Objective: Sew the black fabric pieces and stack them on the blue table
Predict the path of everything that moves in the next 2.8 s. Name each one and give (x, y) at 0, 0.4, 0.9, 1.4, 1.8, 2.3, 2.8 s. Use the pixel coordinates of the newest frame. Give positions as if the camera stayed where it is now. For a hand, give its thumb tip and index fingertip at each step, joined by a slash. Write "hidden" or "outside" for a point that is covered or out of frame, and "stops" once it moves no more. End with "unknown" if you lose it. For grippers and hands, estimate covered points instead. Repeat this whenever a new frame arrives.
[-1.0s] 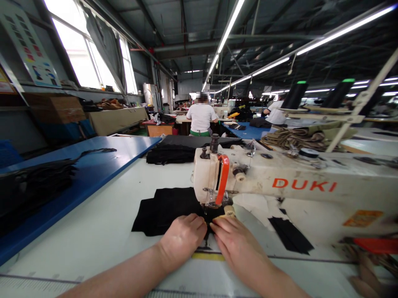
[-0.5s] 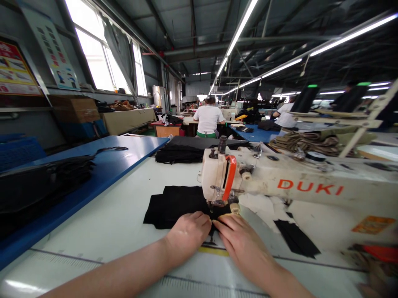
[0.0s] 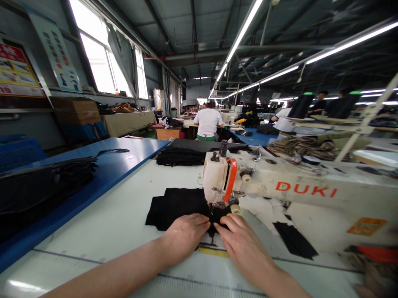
black fabric panel: (184, 208) (183, 208) (184, 204) (184, 203) (185, 201) stops
left hand: (205, 233)/(212, 227) (204, 231)/(212, 228) (204, 227)/(212, 224) (204, 224)/(212, 221) (204, 221)/(211, 219) stops
right hand: (225, 234)/(214, 228) (224, 235)/(214, 228) (223, 229)/(214, 224) (223, 228)/(215, 222) (223, 228)/(214, 217) stops

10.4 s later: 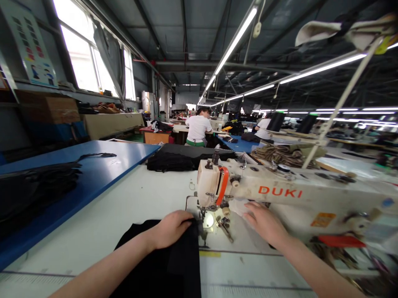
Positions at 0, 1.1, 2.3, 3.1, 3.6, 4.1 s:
right hand: (248, 214)/(244, 211) (243, 229)/(240, 230) (214, 240)/(208, 245) (213, 245)/(203, 248) (213, 245)/(202, 247) (211, 241)/(203, 241)

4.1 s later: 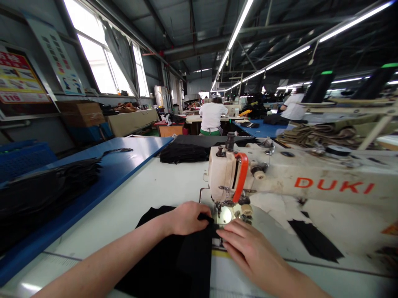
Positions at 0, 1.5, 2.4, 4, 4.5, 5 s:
black fabric panel: (174, 252) (180, 242) (181, 240) (158, 267) (150, 247) (148, 250)
small black fabric tab: (216, 231) (220, 217) (220, 215) hidden hidden hidden
left hand: (206, 222)/(211, 222) (213, 232)/(222, 222) (212, 231)/(220, 221) (187, 245)/(202, 231) (145, 227)/(149, 224) (138, 256)/(150, 272)
right hand: (227, 242)/(219, 240) (228, 227)/(221, 226) (230, 227)/(223, 228) (234, 229)/(228, 231) (235, 232)/(230, 231) unknown

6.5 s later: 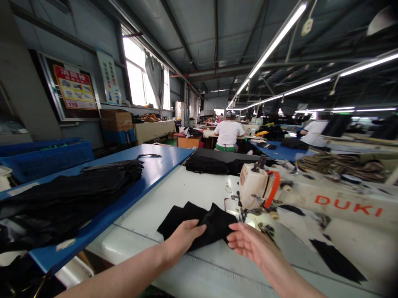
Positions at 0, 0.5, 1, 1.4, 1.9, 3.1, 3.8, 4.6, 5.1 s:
black fabric panel: (197, 223) (183, 211) (198, 207) (199, 206) (199, 206) (209, 214) (215, 220) (219, 210) (218, 209)
small black fabric tab: hidden hidden hidden hidden hidden (262, 245) (259, 250) (252, 247) (242, 230)
left hand: (208, 225)/(208, 234) (204, 219)/(209, 215) (210, 224)/(217, 220) (209, 224)/(217, 220) (209, 224)/(217, 220) (235, 238)/(242, 235) (242, 249)/(253, 238) (238, 219)/(238, 224) (237, 219)/(241, 223)
right hand: (239, 221)/(229, 229) (248, 245)/(243, 249) (308, 219)/(301, 218) (286, 204)/(287, 197) unknown

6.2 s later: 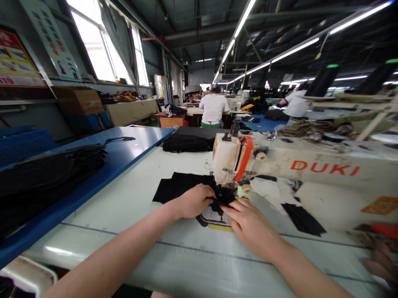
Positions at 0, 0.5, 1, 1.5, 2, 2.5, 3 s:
left hand: (213, 200)/(218, 203) (212, 200)/(219, 203) (212, 209)/(218, 209) (212, 215)/(220, 211) (214, 211)/(223, 209) stops
right hand: (233, 216)/(220, 209) (232, 215)/(221, 209) (239, 213)/(234, 221) (232, 215)/(218, 210) (234, 210)/(223, 208) (233, 209)/(224, 208) (232, 208)/(223, 203)

